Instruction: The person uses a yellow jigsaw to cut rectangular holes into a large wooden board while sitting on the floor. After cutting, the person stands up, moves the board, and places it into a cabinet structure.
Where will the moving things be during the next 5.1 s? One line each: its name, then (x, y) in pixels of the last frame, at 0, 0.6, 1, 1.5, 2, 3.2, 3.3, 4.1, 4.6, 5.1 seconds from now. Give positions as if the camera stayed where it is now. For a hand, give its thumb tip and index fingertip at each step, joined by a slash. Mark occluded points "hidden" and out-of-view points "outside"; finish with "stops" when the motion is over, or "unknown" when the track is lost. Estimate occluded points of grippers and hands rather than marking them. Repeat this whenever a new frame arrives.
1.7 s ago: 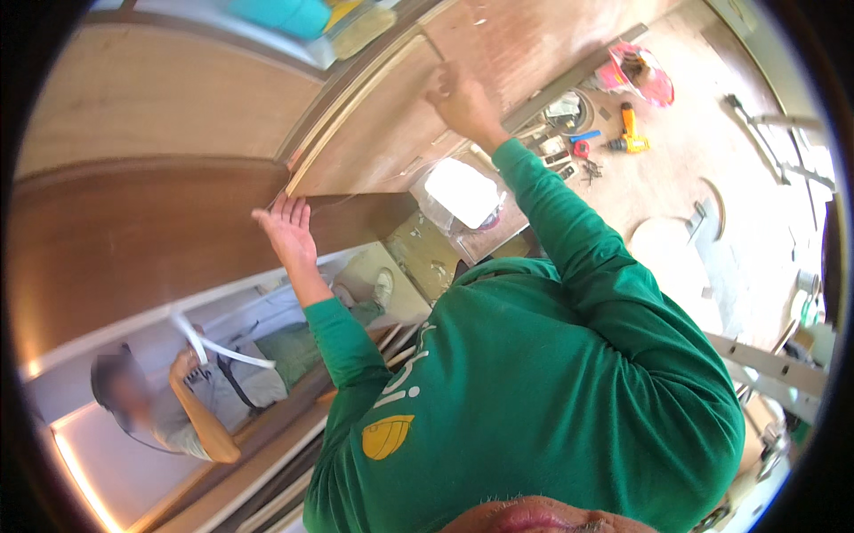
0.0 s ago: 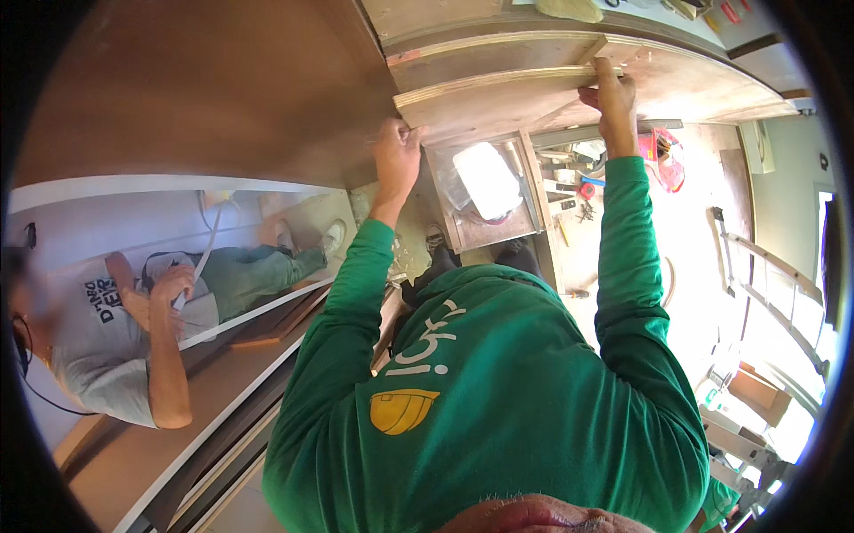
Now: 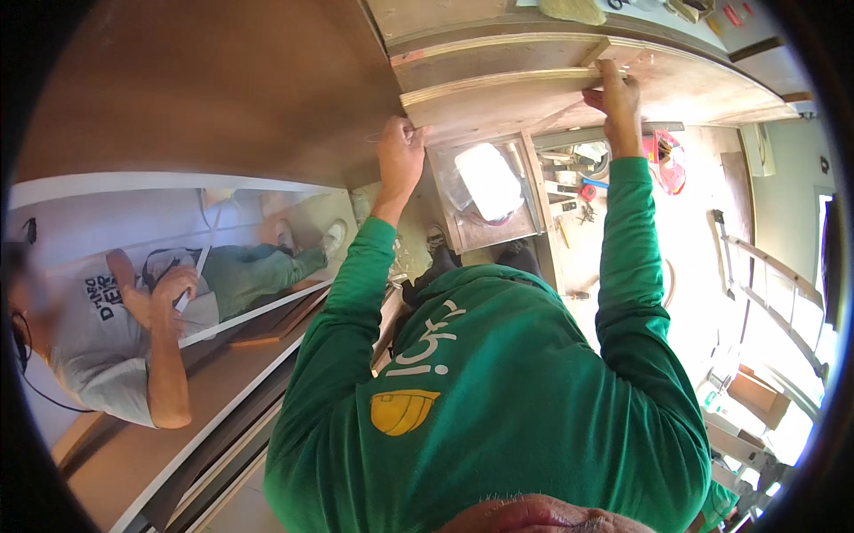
plywood panel with two rectangular cutouts: (498, 109) (492, 106) (496, 108) (496, 109) (494, 109) (484, 87) (485, 86) (493, 87) (426, 68) (444, 63)
left hand: (426, 129)/(412, 129) (404, 102)/(394, 97) (401, 107)/(394, 98) (413, 117)/(404, 111) (408, 104)/(409, 121) (413, 76)/(386, 70) (411, 76)/(384, 68) (404, 105)/(380, 111) (394, 121)/(372, 133) (400, 120)/(385, 134)
right hand: (599, 60)/(601, 73) (592, 54)/(605, 69) (595, 64)/(606, 76) (598, 65)/(609, 78) (597, 63)/(604, 74) (581, 31)/(584, 54) (581, 32)/(583, 54) (547, 139)/(528, 141) (430, 139)/(392, 139) (441, 138)/(406, 152)

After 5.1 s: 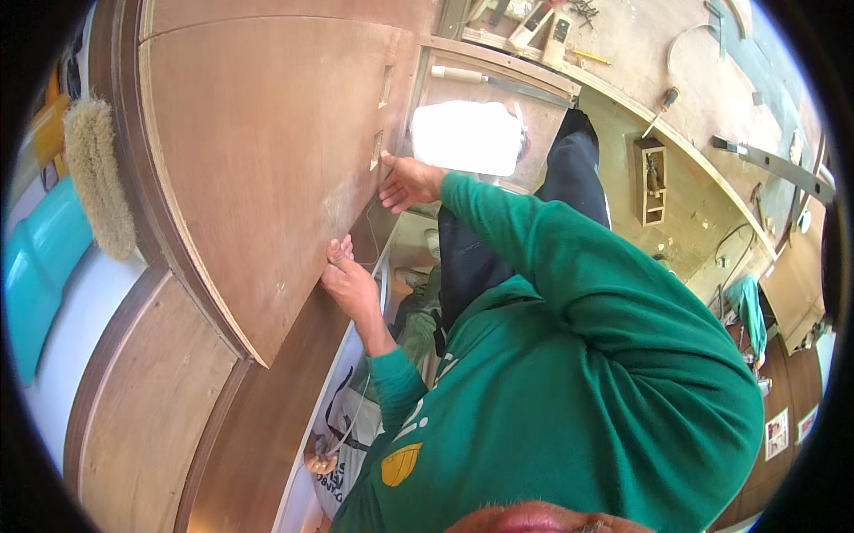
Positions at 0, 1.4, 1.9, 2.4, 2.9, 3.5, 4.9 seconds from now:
plywood panel with two rectangular cutouts: (274, 160) (254, 151) (295, 190) (290, 197) (284, 197) (316, 211) (316, 211)
left hand: (329, 242)/(343, 241) (312, 243)/(322, 248) (331, 233)/(341, 233) (344, 205)/(360, 215) (334, 194)/(342, 202) (365, 292)/(344, 291) (542, 239)/(533, 232)
right hand: (381, 153)/(381, 192) (378, 184)/(364, 153) (387, 173)/(386, 163) (315, 222)/(339, 172) (378, 230)/(408, 192) (611, 222)/(629, 213) (680, 184)/(679, 183)

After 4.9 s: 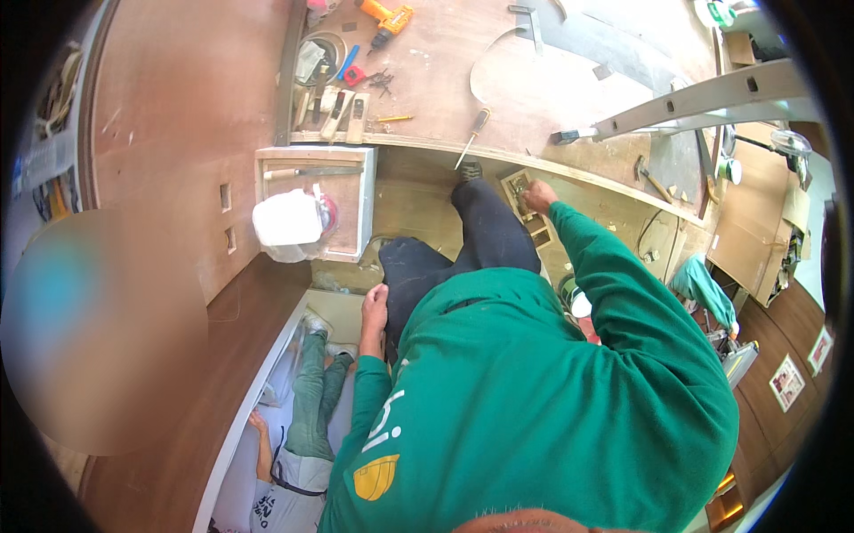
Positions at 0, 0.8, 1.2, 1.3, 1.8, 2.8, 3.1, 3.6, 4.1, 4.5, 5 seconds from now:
plywood panel with two rectangular cutouts: (187, 233) (187, 233) (187, 233) (187, 233) (187, 233) (187, 233) (187, 233) (171, 244) (197, 201) (192, 201) (215, 164)
left hand: (381, 287)/(379, 284) (416, 309)/(420, 308) (403, 277)/(409, 272) (379, 274)/(381, 268) (207, 281)/(211, 290) (236, 228)/(255, 232) (213, 247)/(224, 259) (188, 293)/(194, 298) (230, 264)/(228, 260) (234, 262)/(233, 255) (264, 245)/(258, 235)
right hand: (522, 196)/(524, 196) (466, 119)/(466, 105) (416, 129)/(409, 113) (398, 161)/(386, 145) (340, 128)/(322, 111) (378, 96)/(371, 71) (384, 101)/(380, 77) (393, 110)/(393, 88) (475, 116)/(483, 95) (434, 144)/(441, 126) (282, 221)/(270, 190)

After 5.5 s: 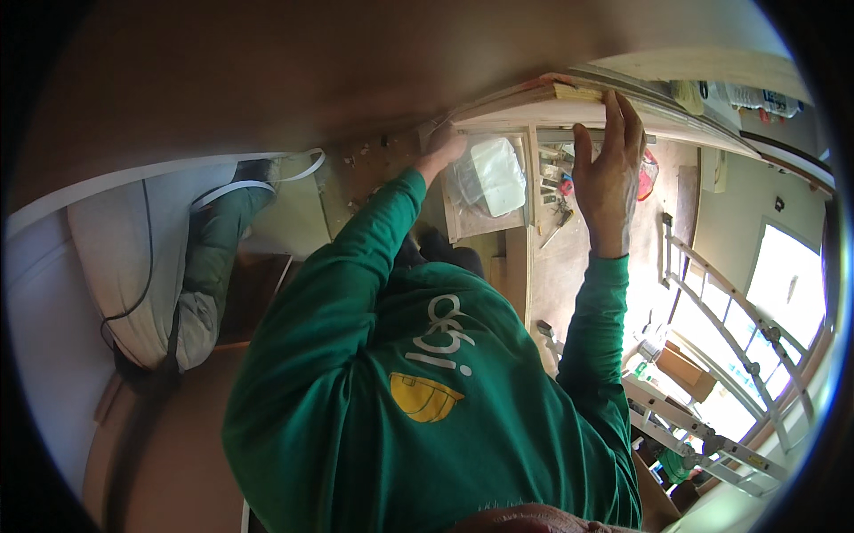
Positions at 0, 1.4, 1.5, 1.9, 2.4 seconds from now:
plywood panel with two rectangular cutouts: (514, 109) (529, 125) (523, 133) (556, 173) (630, 284)
left hand: (459, 140)/(450, 118) (473, 151)/(456, 116) (469, 159)/(456, 120) (481, 173)/(475, 123) (532, 223)/(551, 193)
right hand: (581, 124)/(609, 89) (563, 138)/(575, 118) (566, 146)/(569, 129) (636, 227)/(637, 204) (677, 353)/(688, 342)

